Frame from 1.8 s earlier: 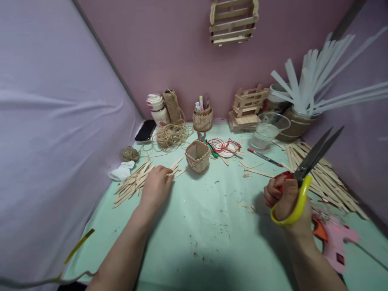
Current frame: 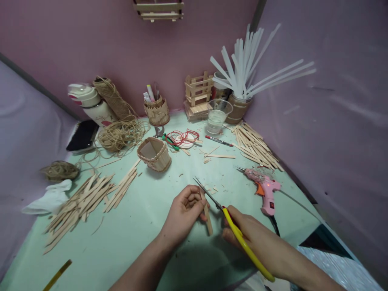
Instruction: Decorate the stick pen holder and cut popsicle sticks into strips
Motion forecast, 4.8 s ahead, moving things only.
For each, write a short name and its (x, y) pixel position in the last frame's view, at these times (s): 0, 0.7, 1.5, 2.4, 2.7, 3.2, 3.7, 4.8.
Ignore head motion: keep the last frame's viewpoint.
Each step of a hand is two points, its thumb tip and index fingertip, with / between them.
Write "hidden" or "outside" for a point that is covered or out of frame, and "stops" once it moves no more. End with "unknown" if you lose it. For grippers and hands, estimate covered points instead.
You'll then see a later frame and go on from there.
yellow and red handled scissors: (224, 210) (223, 213) (226, 218) (227, 220) (226, 219) (225, 220) (231, 216) (243, 186)
wooden popsicle stick: (206, 212) (207, 216) (210, 219) (213, 226) (213, 228) (213, 232) (212, 232) (209, 192)
left hand: (208, 198)/(203, 198) (208, 198)/(205, 204) (211, 201)/(210, 208) (215, 204)/(211, 211) (213, 204)/(210, 211) (216, 208)/(212, 214) (215, 206)/(211, 214) (210, 192)/(213, 195)
right hand: (221, 231)/(230, 231) (222, 238)/(228, 232) (224, 246)/(232, 240) (220, 234)/(232, 245) (220, 235)/(235, 244) (218, 231)/(236, 247) (223, 224)/(243, 244) (228, 195)/(238, 200)

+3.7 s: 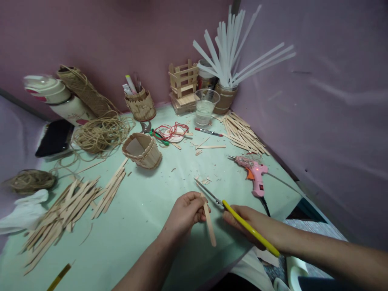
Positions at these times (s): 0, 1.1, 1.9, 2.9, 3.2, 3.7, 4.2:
yellow and red handled scissors: (225, 204) (234, 174) (233, 174) (235, 176) stops
wooden popsicle stick: (209, 221) (203, 183) (196, 184) (195, 204) (198, 205) (196, 204) hidden
left hand: (210, 196)/(206, 204) (204, 183)/(207, 185) (204, 188)/(205, 192) (194, 201)/(199, 189) (195, 202)/(201, 190) (195, 197)/(200, 190) unknown
right hand: (218, 212)/(238, 227) (221, 184)/(230, 187) (219, 184)/(228, 187) (222, 186)/(230, 190) (222, 186)/(230, 190) (222, 186)/(230, 190) (222, 190)/(231, 193)

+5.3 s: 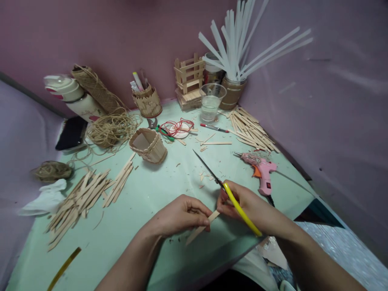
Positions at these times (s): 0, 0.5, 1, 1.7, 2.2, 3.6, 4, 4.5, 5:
yellow and red handled scissors: (224, 186) (221, 196) (218, 200) (218, 203) (219, 205) (225, 193) (241, 133) (240, 143) (242, 143)
wooden popsicle stick: (202, 227) (196, 197) (199, 201) (202, 203) (203, 206) (205, 210) (194, 195) (180, 185) hidden
left hand: (212, 222)/(215, 222) (200, 187)/(196, 184) (203, 190)/(199, 192) (205, 192)/(203, 196) (207, 194)/(204, 198) (208, 196)/(207, 199) (197, 185)/(195, 182) (174, 190)/(184, 181) (103, 184)/(103, 177)
right hand: (220, 208)/(227, 203) (219, 220)/(228, 214) (217, 229)/(225, 216) (218, 234)/(225, 220) (215, 225)/(226, 225) (218, 205)/(232, 214) (238, 129)/(229, 147) (233, 144)/(226, 156) (235, 145)/(228, 158)

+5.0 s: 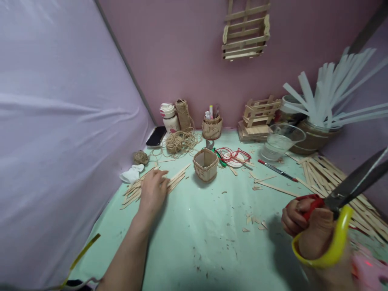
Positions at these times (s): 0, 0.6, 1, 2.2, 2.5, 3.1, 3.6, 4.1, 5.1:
yellow and red handled scissors: (333, 206) (327, 204) hidden (287, 244) (282, 244) (275, 252) (275, 253) (278, 259) (286, 273)
wooden popsicle stick: hidden hidden (249, 224) (247, 228) (246, 230) (254, 239) (255, 241) (258, 248) (266, 272)
left hand: (166, 178)/(167, 172) (173, 179)/(175, 184) (261, 214)/(258, 212) (256, 212)/(258, 217) (255, 214)/(255, 217) (259, 221)/(256, 224) (259, 222)/(256, 225) (262, 226)/(261, 231) (275, 244)/(270, 251)

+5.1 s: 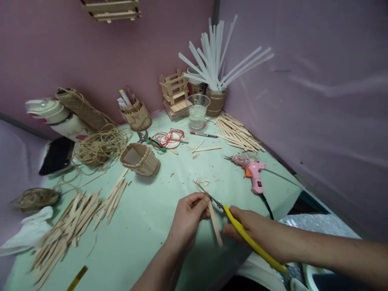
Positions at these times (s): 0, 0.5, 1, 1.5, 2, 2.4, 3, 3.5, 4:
yellow and red handled scissors: (225, 209) (226, 209) (236, 179) (232, 180) (239, 172) (238, 173) (222, 196) (221, 201) (222, 202)
wooden popsicle stick: (214, 220) (216, 221) (206, 212) (195, 189) (203, 192) (212, 198) (208, 202) stops
left hand: (213, 196)/(213, 203) (214, 197)/(212, 203) (204, 189)/(203, 196) (190, 183)/(186, 186) (200, 189)/(197, 190) (208, 200)/(212, 195) (210, 192)/(206, 193) stops
right hand: (222, 227)/(231, 229) (223, 226)/(233, 230) (222, 191)/(233, 196) (215, 192)/(224, 195) (221, 185)/(229, 188) (222, 188)/(230, 191) (218, 217)/(227, 210) (221, 230)/(227, 212) (224, 231)/(228, 213)

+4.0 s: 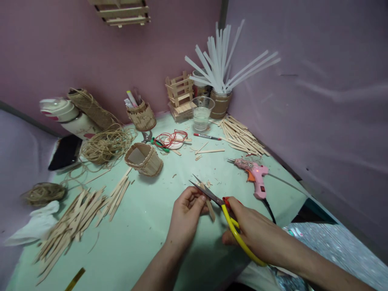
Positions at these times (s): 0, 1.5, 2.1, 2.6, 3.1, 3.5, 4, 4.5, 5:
yellow and red handled scissors: (222, 205) (226, 210) (228, 210) (230, 214) (270, 178) (229, 144) (233, 155) stops
wooden popsicle stick: (209, 205) (212, 209) (214, 212) (220, 221) (208, 210) (195, 197) (161, 206) (107, 199) hidden
left hand: (208, 194)/(207, 195) (212, 198)/(210, 199) (214, 198)/(212, 200) (221, 205)/(216, 207) (207, 194)/(207, 197) (197, 188)/(195, 184) (161, 205)/(168, 196) (104, 202)/(107, 197) (116, 199)/(124, 200)
right hand: (224, 234)/(229, 217) (223, 231)/(232, 227) (226, 230)/(235, 227) (229, 232)/(237, 237) (258, 180)/(254, 194) (218, 145)/(221, 161) (217, 154)/(223, 168) (216, 157)/(222, 172) (216, 158)/(223, 173)

